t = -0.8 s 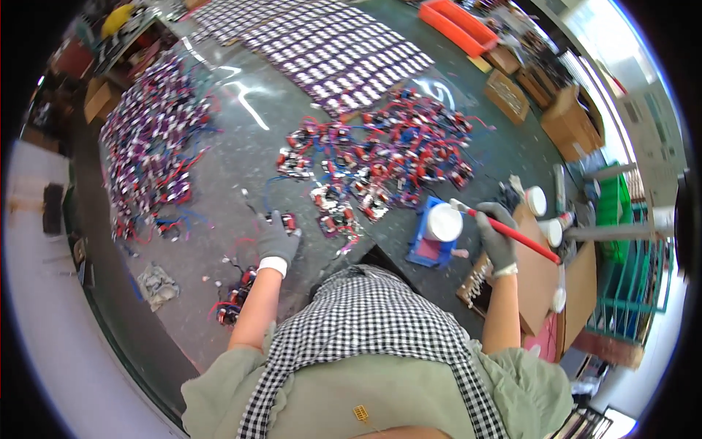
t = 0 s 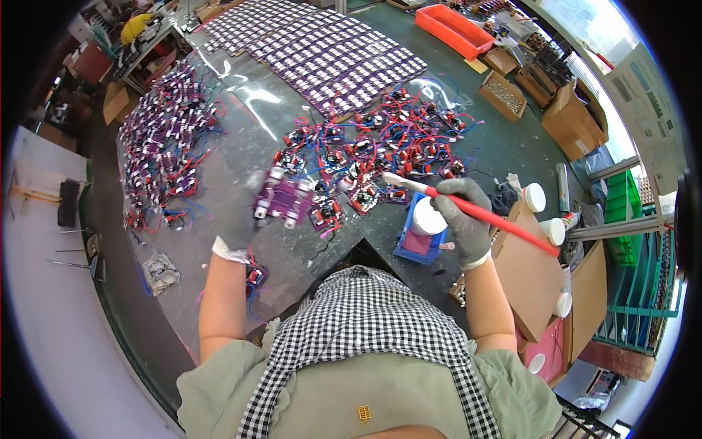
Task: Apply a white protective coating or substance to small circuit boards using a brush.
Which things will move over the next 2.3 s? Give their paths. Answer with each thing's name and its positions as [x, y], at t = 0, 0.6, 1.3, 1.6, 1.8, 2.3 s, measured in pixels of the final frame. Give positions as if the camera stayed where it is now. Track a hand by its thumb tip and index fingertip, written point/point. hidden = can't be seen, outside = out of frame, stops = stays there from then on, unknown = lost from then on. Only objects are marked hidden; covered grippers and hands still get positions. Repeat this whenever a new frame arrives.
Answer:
red-handled brush: [472, 210] [411, 187] [470, 195] [445, 240] [451, 239] [412, 226]
purple circuit board with wires: [283, 199] [300, 231] [286, 198] [275, 170] [292, 177] [300, 183]
left hand: [253, 174]/[271, 175] [282, 192]/[304, 202] [262, 184]/[283, 179] [263, 179]/[274, 163] [281, 190]/[290, 169] [293, 199]/[289, 184]
right hand: [438, 200]/[439, 191] [354, 201]/[350, 191] [432, 183]/[430, 177] [436, 221]/[436, 216] [436, 218]/[437, 210] [370, 202]/[372, 193]

